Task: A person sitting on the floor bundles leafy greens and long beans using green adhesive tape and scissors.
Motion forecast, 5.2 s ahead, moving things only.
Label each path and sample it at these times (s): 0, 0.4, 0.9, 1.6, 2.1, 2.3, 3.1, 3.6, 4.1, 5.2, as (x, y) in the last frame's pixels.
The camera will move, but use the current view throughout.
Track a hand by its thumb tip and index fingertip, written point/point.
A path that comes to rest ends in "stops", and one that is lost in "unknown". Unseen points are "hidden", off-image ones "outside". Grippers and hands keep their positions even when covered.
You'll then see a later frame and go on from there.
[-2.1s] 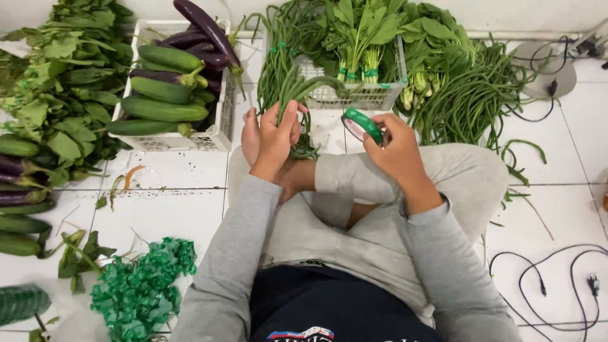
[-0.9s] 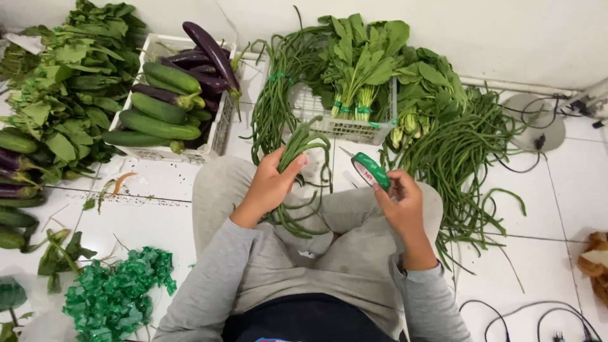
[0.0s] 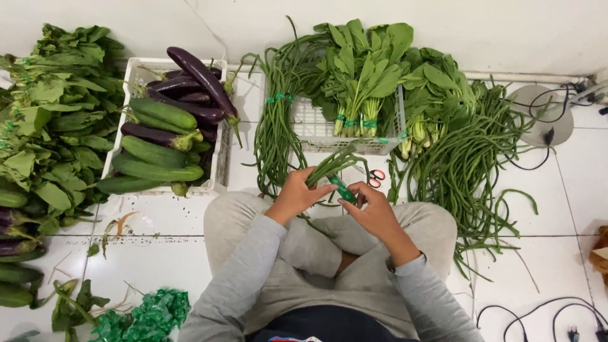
bunch of long beans: (319, 173) (316, 165) (320, 164) (321, 171) (319, 170) (318, 168) (327, 171) (326, 173) (324, 167) (333, 171)
roll of green tape: (342, 190) (335, 184) (332, 179) (332, 185) (341, 182) (339, 182) (335, 188) (335, 185) (331, 185) (316, 161)
left hand: (334, 182)/(325, 186) (324, 168)/(326, 168) (323, 170)/(315, 159) (316, 180)/(319, 166) (318, 176)/(321, 167) (312, 175)/(315, 170) (314, 178)/(315, 178) (321, 186)/(320, 176) (320, 168)/(326, 172) (326, 173)/(330, 165)
right hand: (342, 203)/(347, 194) (332, 196)/(338, 187) (328, 190)/(334, 169) (326, 186)/(326, 176) (336, 180)/(332, 176) (331, 179)/(326, 178) (327, 177)/(326, 184) (330, 178)/(328, 181) stops

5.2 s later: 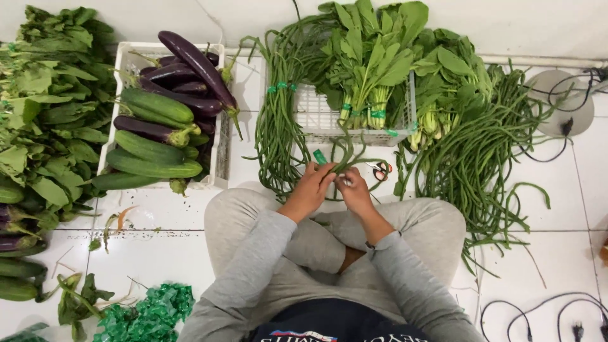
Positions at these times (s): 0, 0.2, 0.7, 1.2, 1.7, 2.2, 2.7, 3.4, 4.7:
bunch of long beans: (337, 168) (337, 167) (333, 175) (338, 175) (334, 173) (321, 177) (323, 177) (321, 172) (316, 160)
roll of green tape: (320, 159) (320, 155) (330, 155) (334, 160) (335, 157) (343, 151) (342, 153) (340, 161) (338, 178)
left hand: (330, 172)/(335, 162) (331, 171)/(338, 162) (333, 182)/(337, 176) (341, 187)/(346, 181) (341, 181)/(349, 176) (337, 175)/(329, 174) (330, 173)/(325, 186) (325, 168)/(326, 183) (320, 157)/(324, 162)
right hand: (336, 176)/(333, 174) (335, 175)/(332, 171) (332, 159)/(337, 147) (337, 159)/(341, 152) (340, 151)/(344, 143) (349, 145)/(354, 134) (352, 149)/(356, 136) (345, 170)/(351, 147) (345, 190)/(345, 180)

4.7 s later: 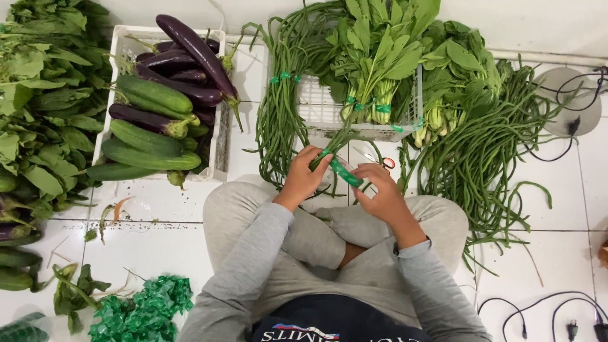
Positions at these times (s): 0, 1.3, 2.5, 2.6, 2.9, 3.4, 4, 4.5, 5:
bunch of long beans: (324, 155) (340, 154) (337, 158) (338, 156) (339, 157) (346, 168) (343, 171) (343, 173) (345, 176)
roll of green tape: (346, 174) (345, 175) (342, 181) (344, 178) (344, 178) (359, 183) (349, 192) stops
orange and black scissors: (383, 162) (386, 169) (401, 179) (382, 181) (353, 185) (377, 184) (386, 183) (383, 176) (380, 177)
left hand: (328, 152)/(332, 157) (342, 158)/(340, 151) (341, 164)/(336, 160) (342, 161)/(336, 157) (343, 163)/(338, 153) (348, 177)/(343, 166) (344, 189)/(345, 174) (345, 193)/(345, 168) (347, 197)/(349, 171)
right hand: (352, 187)/(353, 177) (397, 172)/(395, 170) (393, 179)/(402, 170) (372, 185)/(378, 176) (341, 193)/(350, 183) (371, 192)/(371, 179) (394, 195)/(393, 185) (394, 184)/(394, 174) (387, 183)/(387, 173)

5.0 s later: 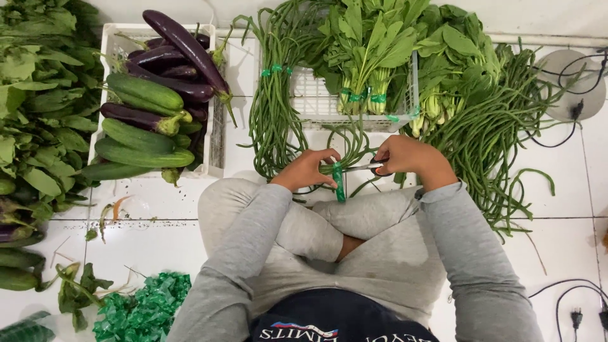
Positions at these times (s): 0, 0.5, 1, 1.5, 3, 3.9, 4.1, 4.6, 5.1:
bunch of long beans: (335, 167) (336, 170) (338, 172) (336, 171) (335, 167) (330, 161) (324, 153) (300, 127) (303, 127)
left hand: (338, 188)/(339, 161) (338, 190)/(341, 164) (339, 191)/(342, 165) (338, 191)/(341, 165) (336, 189)/(338, 162) (338, 174)/(335, 159) (327, 158)/(324, 156) (303, 131)/(291, 131) (310, 132)/(301, 118)
right hand: (379, 172)/(379, 162) (386, 174)/(385, 164) (383, 176)/(383, 166) (374, 174)/(375, 165) (386, 167)/(388, 164) (345, 188)/(349, 188) (348, 183)/(349, 183) (348, 181)/(352, 174) (348, 178)/(348, 175)

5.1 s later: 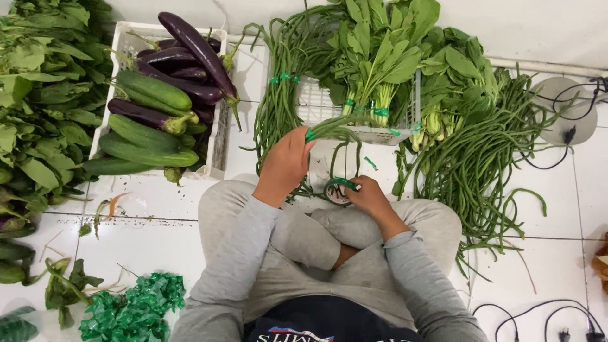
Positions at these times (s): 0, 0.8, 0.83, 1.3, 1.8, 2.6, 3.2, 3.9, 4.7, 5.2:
bunch of long beans: (310, 135) (264, 8) (253, 7) (287, 78) (294, 84) (304, 94) (318, 96) stops
roll of green tape: (341, 189) (330, 195) (330, 195) (331, 195) (334, 193) (335, 193) (351, 173) (370, 164) (394, 153) (369, 158)
white cloth: hidden hidden hidden hidden hidden hidden hidden (323, 170) (354, 213) (344, 245)
left hand: (316, 140)/(308, 126) (269, 31)/(272, 18) (258, 29)/(263, 20) (290, 94)/(281, 76) unknown
right hand: (348, 187)/(348, 185) (339, 200)/(335, 193) (339, 201)/(335, 194) (340, 200)/(336, 195) (338, 196)/(337, 196) (340, 197)/(339, 196) (357, 179)/(356, 176) (368, 174)/(369, 169) (391, 164)/(392, 159) (363, 171)/(367, 166)

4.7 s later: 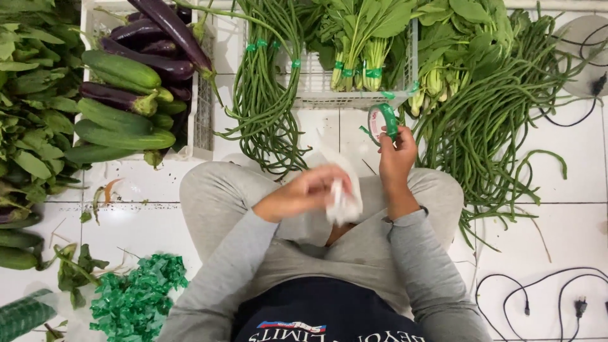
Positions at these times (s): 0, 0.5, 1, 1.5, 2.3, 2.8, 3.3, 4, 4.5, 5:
roll of green tape: (383, 123) (353, 132) (336, 130) (333, 137) (350, 135) (355, 136) (362, 137) stops
white cloth: (342, 193) (331, 226) stops
single long bean: hidden hidden hidden hidden hidden hidden hidden (473, 92) (561, 103) hidden
left hand: (331, 190)/(342, 176) (338, 144)/(338, 118) (334, 124)/(338, 120) (336, 124)/(334, 124) (330, 152)/(336, 134) (336, 152)/(338, 138) (336, 151)/(337, 142) (336, 151)/(336, 146) stops
right hand: (383, 136)/(384, 130) (351, 146)/(355, 140) (336, 149)/(339, 140) (334, 154)/(339, 152) (355, 151)/(357, 146) (348, 154)/(354, 147) (431, 100)/(441, 96) (493, 73)/(505, 65) (592, 83)/(607, 71) (456, 90)/(453, 87)

